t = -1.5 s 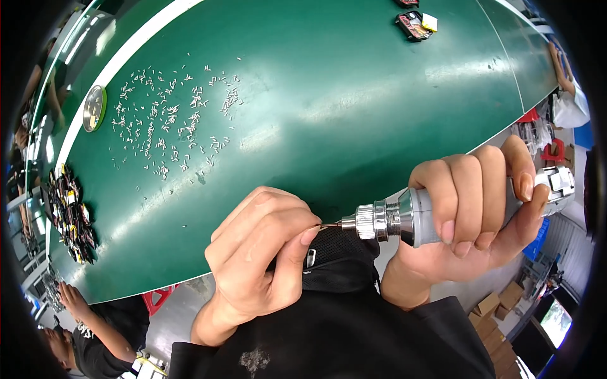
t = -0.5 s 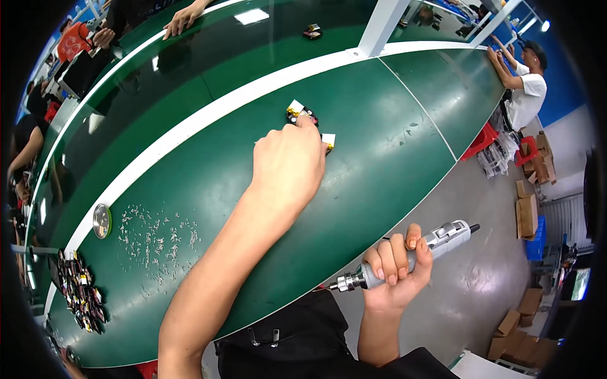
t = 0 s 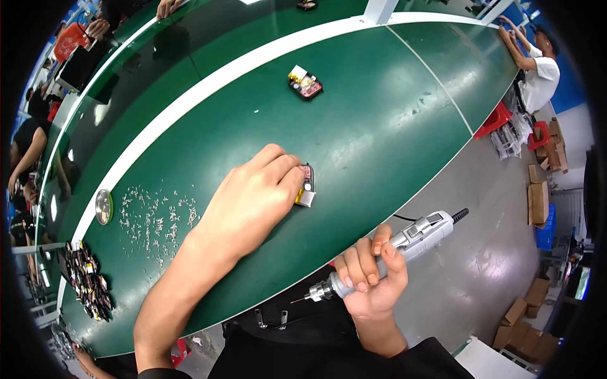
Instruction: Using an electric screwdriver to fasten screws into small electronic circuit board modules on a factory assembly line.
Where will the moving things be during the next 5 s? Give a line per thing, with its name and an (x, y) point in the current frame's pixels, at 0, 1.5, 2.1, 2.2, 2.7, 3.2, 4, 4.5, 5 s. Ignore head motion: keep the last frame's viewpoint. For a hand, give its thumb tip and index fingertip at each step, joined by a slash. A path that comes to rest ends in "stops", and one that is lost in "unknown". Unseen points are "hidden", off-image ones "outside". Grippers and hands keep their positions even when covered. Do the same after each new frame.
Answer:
grey electric screwdriver: (384, 258) (371, 249) (348, 250) (338, 252) (384, 253) (328, 246) (327, 246) (309, 285) (312, 279)
black circuit module with battery: (304, 185) (304, 260) (306, 258) (308, 257) (138, 290) (74, 290) hidden hidden hidden
left hand: (289, 190)/(297, 173) (283, 277)/(289, 256) (288, 276)/(290, 258) (290, 276)/(292, 258) (275, 300)/(276, 274) (88, 292)/(73, 285) (140, 267)/(136, 268) (217, 298)/(220, 301) (221, 303)/(238, 311)
right hand: (393, 240)/(381, 249) (455, 240)/(404, 241) (406, 254)/(372, 248) (377, 267)/(362, 253) (422, 294)/(414, 261) (340, 243)/(344, 237) (351, 232)/(345, 235) (361, 260)/(345, 261) (364, 246)/(341, 247)

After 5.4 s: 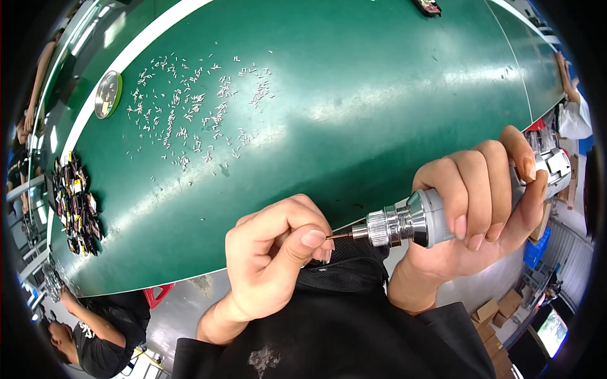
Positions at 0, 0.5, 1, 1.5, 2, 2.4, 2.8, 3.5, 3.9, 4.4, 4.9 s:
grey electric screwdriver: (467, 204) (480, 186) (487, 156) (485, 157) (483, 160) (484, 161) (483, 166) (482, 174) (439, 219) (428, 224) (485, 224)
black circuit module with battery: (428, 7) (428, 7) (428, 7) (399, 22) (371, 30) (366, 40) (378, 58) (369, 109) (386, 180) (380, 192) (377, 194)
left hand: (321, 228)/(322, 241) (334, 201)/(338, 190) (407, 5)/outside (383, 17)/(398, 9) (361, 39)/(367, 20) (352, 53)/(359, 32) (367, 49)/(385, 42) (352, 111)/(380, 92) (369, 185)/(378, 167) (364, 201)/(367, 181) (344, 207)/(375, 180)
right hand: (543, 173)/(528, 168) (527, 156)/(513, 155) (491, 142)/(483, 144) stops

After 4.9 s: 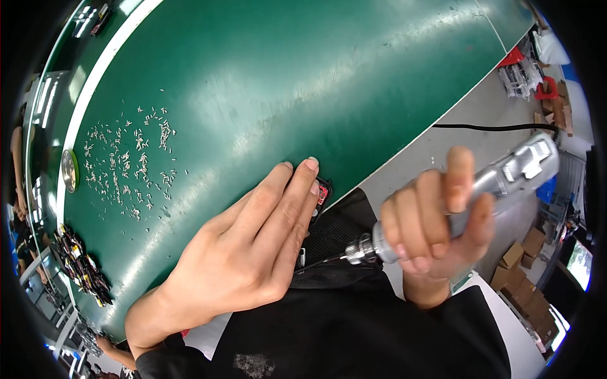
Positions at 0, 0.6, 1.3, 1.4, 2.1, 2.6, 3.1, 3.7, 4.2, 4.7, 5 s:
grey electric screwdriver: (451, 213) (445, 166) (415, 199) (408, 207) (421, 141) (383, 135) (387, 147) (345, 238) (377, 217) (389, 241) (390, 191)
black circuit module with battery: (322, 193) (322, 205) (336, 199) (334, 196) (71, 272) hidden hidden hidden hidden hidden hidden
left hand: (285, 218)/(305, 183) (290, 221)/(297, 192) (297, 225)/(304, 200) (294, 229)/(301, 201) (78, 273)/(67, 269) (109, 220)/(97, 211) (109, 234)/(107, 237) (190, 269)/(221, 267) (199, 276)/(237, 272) (222, 262)/(241, 266) (241, 246)/(242, 251)
right hand: (494, 202)/(456, 204) (563, 135)/(510, 137) (521, 266)/(473, 214) (490, 280)/(458, 216) (467, 137)/(447, 136) (409, 98)/(399, 116) (413, 110)/(395, 128) (547, 123)/(486, 190) (548, 114)/(512, 159) (571, 178)/(517, 210) (527, 93)/(485, 140)

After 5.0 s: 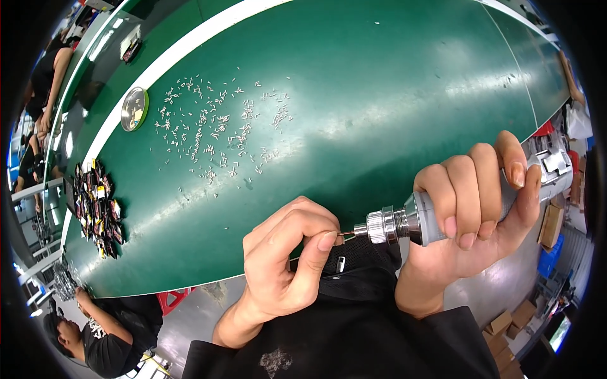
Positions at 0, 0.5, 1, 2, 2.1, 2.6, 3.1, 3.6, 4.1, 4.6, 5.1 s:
grey electric screwdriver: (469, 204) (462, 178) (461, 177) (469, 222) (465, 222) (432, 228) (439, 233) (503, 195) (494, 181) (492, 176) (485, 178)
black circuit module with battery: (132, 49) (132, 49) (114, 53) (392, 159) (392, 158) (397, 165) (401, 194) (397, 198) (400, 199) (406, 199) (73, 235)
left hand: (335, 233)/(330, 239) (118, 71)/(113, 80) (125, 67)/(120, 58) (356, 176)/(387, 153) (360, 172)/(389, 151) (361, 175)/(388, 151) (373, 219)/(388, 184) (366, 211)/(390, 185) (373, 207)/(388, 185) (372, 229)/(382, 192) (108, 226)/(90, 212)
right hand: (538, 166)/(517, 184) (489, 152)/(478, 161) (480, 157)/(467, 167) (492, 200)/(480, 210) (486, 202)/(474, 213) (415, 222)/(411, 231) (417, 232)/(414, 234) (567, 191)/(539, 192) (559, 173)/(527, 176) (528, 184)/(511, 174) (515, 174)/(501, 166)

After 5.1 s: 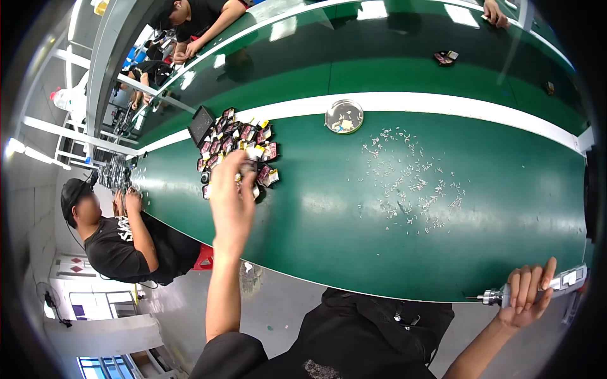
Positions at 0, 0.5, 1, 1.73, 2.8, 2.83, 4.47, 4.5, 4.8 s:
grey electric screwdriver: (533, 289) (508, 279) (507, 283) (517, 300) (517, 299) (517, 299) (515, 281) (514, 287) (509, 310)
black circuit module with battery: (446, 58) (446, 58) (446, 58) hidden hidden hidden (410, 84) (428, 110) (457, 259)
left hand: (253, 180)/(247, 158) (331, 184)/(336, 170) (336, 184)/(342, 180) (437, 283)/(439, 290) (447, 285)/(440, 300) (447, 285)/(440, 300) (421, 96)/(429, 78) (438, 120)/(453, 102) (464, 262)/(493, 253)
right hand: (549, 290)/(544, 285) (529, 268)/(520, 269) (528, 272)/(519, 274) (560, 290)/(551, 288) (556, 296)/(547, 292) (555, 298)/(546, 294) (527, 275)/(518, 278) (526, 277)/(516, 281) (512, 309)/(504, 309)

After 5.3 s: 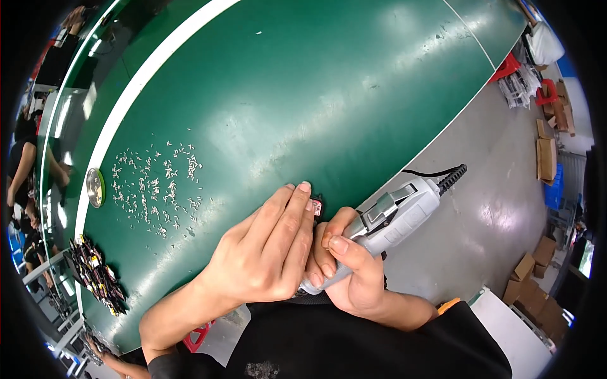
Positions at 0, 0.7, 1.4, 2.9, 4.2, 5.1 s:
grey electric screwdriver: (365, 235) (432, 223) (386, 182) (358, 172) (363, 238) (368, 233)
left hand: (290, 228)/(305, 200) (288, 238)/(295, 206) (291, 231)/(297, 210) (127, 242)/(111, 232) (235, 277)/(252, 277) (253, 270)/(263, 273)
right hand: (336, 240)/(333, 239) (498, 211)/(458, 215) (485, 146)/(427, 164) (378, 145)/(374, 159) (479, 174)/(427, 203) (471, 172)/(425, 190)

